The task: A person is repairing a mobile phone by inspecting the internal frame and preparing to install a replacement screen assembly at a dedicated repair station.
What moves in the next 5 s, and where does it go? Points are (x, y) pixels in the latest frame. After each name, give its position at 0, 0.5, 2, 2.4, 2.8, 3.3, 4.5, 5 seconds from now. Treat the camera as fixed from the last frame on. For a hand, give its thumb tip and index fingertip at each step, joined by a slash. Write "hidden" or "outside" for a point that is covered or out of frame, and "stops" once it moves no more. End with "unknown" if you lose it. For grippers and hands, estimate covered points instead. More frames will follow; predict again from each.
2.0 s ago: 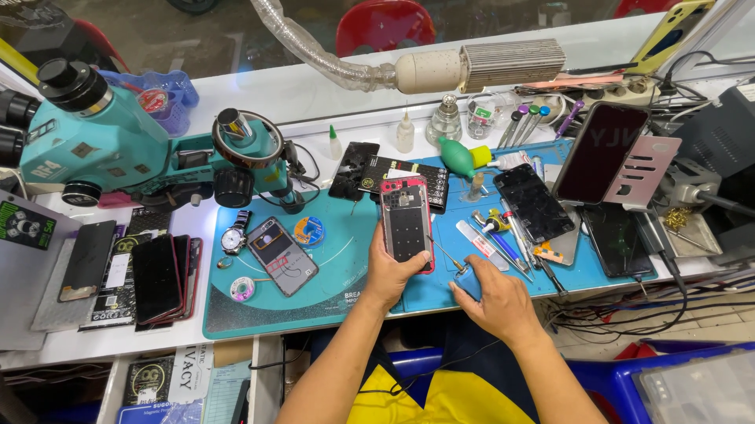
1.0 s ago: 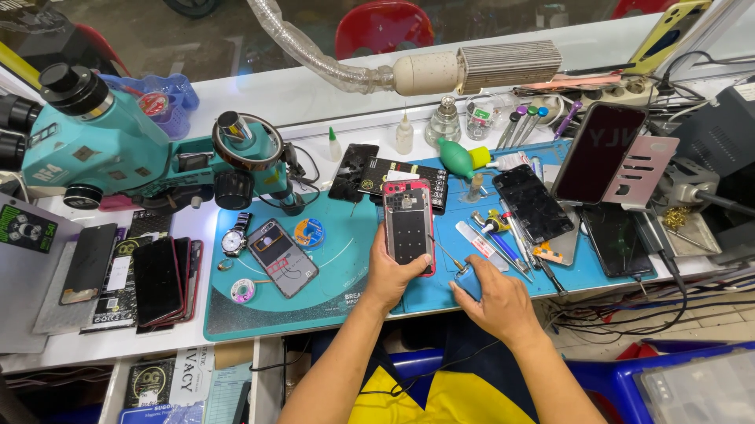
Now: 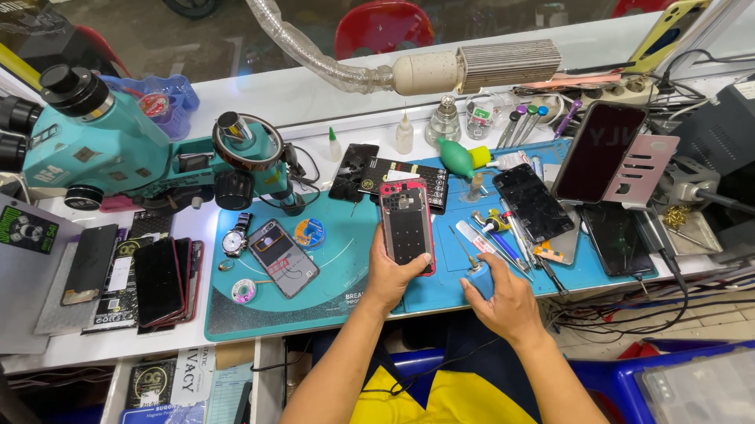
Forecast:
red phone frame: (407, 227) (409, 228) (409, 230) (409, 230) (416, 234) (409, 239) (417, 245) (418, 247)
left hand: (433, 255)/(409, 220) (437, 258)/(412, 221) (433, 258)/(405, 221) (434, 258)/(412, 224) (435, 257)/(415, 227) (428, 244)/(408, 229) (439, 253)/(420, 233) (439, 255)/(420, 234)

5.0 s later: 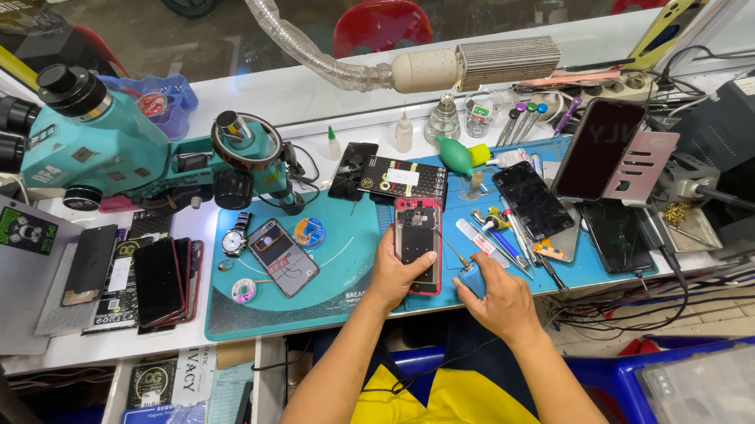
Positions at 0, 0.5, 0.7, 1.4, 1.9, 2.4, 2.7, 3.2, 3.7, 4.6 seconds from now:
red phone frame: (418, 245) (418, 245) (419, 247) (420, 248) (410, 244) (398, 240) (379, 240) (383, 234) (385, 238) (391, 241)
blue rotary glue remover tool: (473, 279) (474, 279) (474, 279) (474, 278) (479, 282) (477, 266) (451, 274) (452, 282) (452, 282) (500, 264)
left hand: (439, 253)/(420, 232) (439, 254)/(422, 232) (440, 256)/(423, 233) (442, 257)/(423, 235) (434, 247)/(413, 231) (412, 231)/(407, 225) (385, 229)/(384, 226) (388, 225)/(390, 215) (391, 230)/(391, 222) (403, 235)/(388, 217)
right hand: (454, 283)/(471, 259) (454, 283)/(471, 258) (455, 283)/(472, 258) (456, 283)/(473, 258) (462, 285)/(477, 261) (455, 269)/(475, 249) (436, 284)/(453, 259) outside (409, 330)/(425, 331) (503, 245)/(491, 241)

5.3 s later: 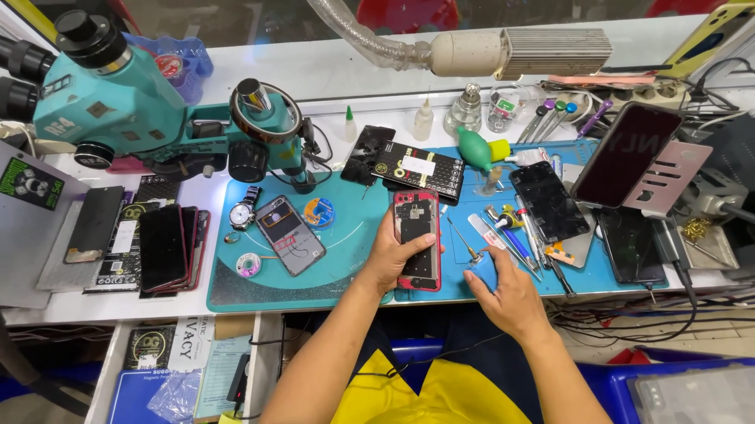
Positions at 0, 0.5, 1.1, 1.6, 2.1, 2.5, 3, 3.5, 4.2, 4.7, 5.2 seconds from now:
red phone frame: (416, 239) (422, 241) (423, 243) (426, 244) (429, 247) (431, 249) (434, 250) (436, 251) (431, 248) (434, 248) (424, 235)
left hand: (435, 237)/(418, 209) (441, 242)/(421, 209) (444, 243)/(425, 211) (446, 246)/(429, 211) (449, 250)/(433, 213) (452, 253)/(436, 212) (453, 257)/(440, 216) (457, 262)/(443, 218) (453, 251)/(435, 216) (456, 256)/(439, 218) (439, 230)/(420, 208)

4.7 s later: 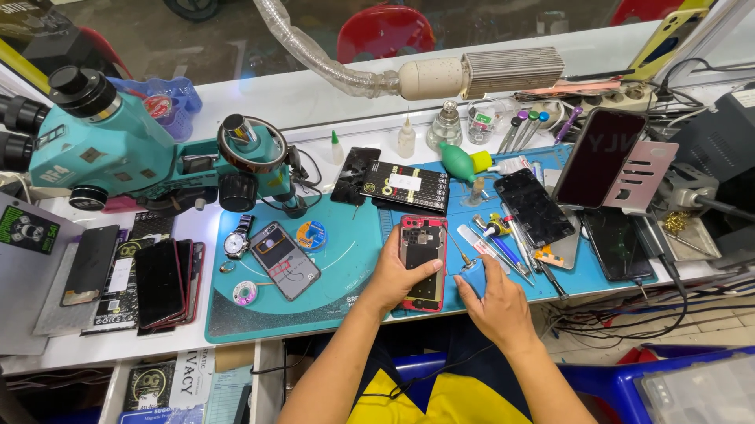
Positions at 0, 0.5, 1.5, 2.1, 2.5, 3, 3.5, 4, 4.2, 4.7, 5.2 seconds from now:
red phone frame: (422, 260) (412, 248) (408, 248) (408, 248) (410, 249) (413, 251) (416, 253) (416, 254) (416, 256) (422, 265) (425, 268)
blue rotary glue remover tool: (474, 277) (473, 279) (452, 280) (453, 279) (454, 278) (455, 278) (457, 278) (470, 273) (490, 272) (481, 279) (484, 278)
left hand: (444, 266)/(425, 231) (426, 242)/(407, 222) (423, 243)/(405, 222) (423, 244)/(403, 222) (425, 246)/(406, 224) (428, 248)/(411, 224) (430, 250)/(414, 226) (431, 249)/(414, 231) (430, 246)/(413, 229) (438, 257)/(420, 235) (449, 269)/(431, 242)
right hand: (458, 279)/(479, 259) (460, 278)/(466, 256) (439, 280)/(442, 266) (442, 280)/(445, 264) (444, 280)/(447, 263) (444, 279)/(448, 263) (446, 278)/(450, 263) (463, 266)/(461, 258) (475, 274)/(486, 254) (466, 282)/(477, 258) (469, 281)/(479, 258)

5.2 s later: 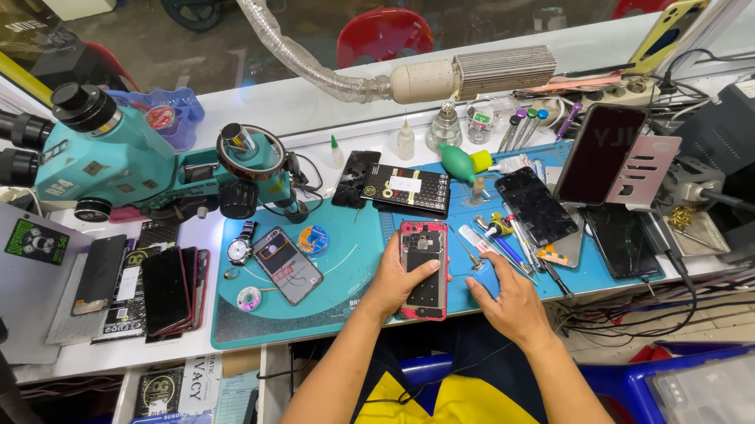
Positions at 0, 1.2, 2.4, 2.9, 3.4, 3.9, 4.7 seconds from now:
red phone frame: (423, 270) (424, 272) (420, 257) (420, 258) (422, 259) (424, 262) (445, 273)
blue rotary glue remover tool: (485, 278) (482, 278) (463, 295) (464, 294) (465, 292) (476, 290) (504, 270)
left hand: (448, 270)/(429, 243) (442, 269)/(425, 243) (434, 255)/(418, 234) (434, 257)/(419, 234) (434, 257)/(421, 235) (442, 260)/(428, 239) (389, 270)/(423, 249)
right hand: (469, 281)/(480, 258) (467, 280)/(480, 256) (462, 281)/(448, 254) (462, 279)/(445, 255) (462, 276)/(444, 256) (476, 274)/(456, 256) (480, 263)/(496, 248)

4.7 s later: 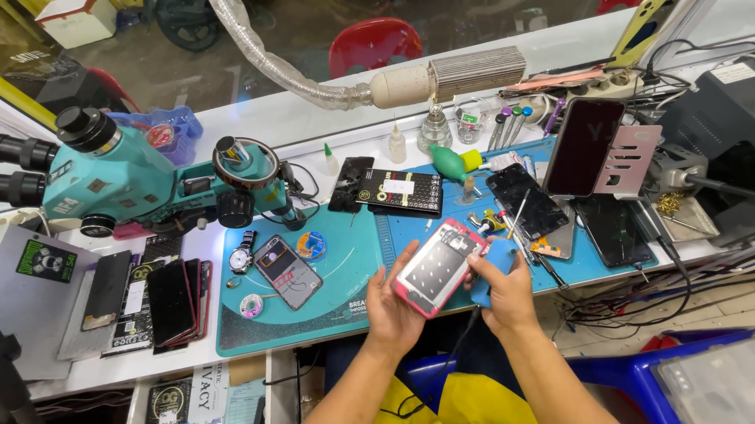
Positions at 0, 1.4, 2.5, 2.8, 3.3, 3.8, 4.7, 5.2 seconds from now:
red phone frame: (439, 267) (352, 255) stops
blue rotary glue remover tool: (497, 261) (465, 274) (439, 282) (439, 281) (440, 280) stops
left hand: (383, 266)/(416, 245) (388, 245)/(346, 218) (383, 237)/(356, 220) (384, 238)/(357, 221) (385, 239)/(359, 223) (372, 236)/(359, 216) stops
right hand: (472, 255)/(488, 241) (448, 280)/(462, 256) (420, 286)/(439, 264) (421, 285)/(440, 263) (422, 285)/(441, 262) (426, 285)/(443, 263) (423, 286)/(442, 263) (429, 283)/(446, 262)

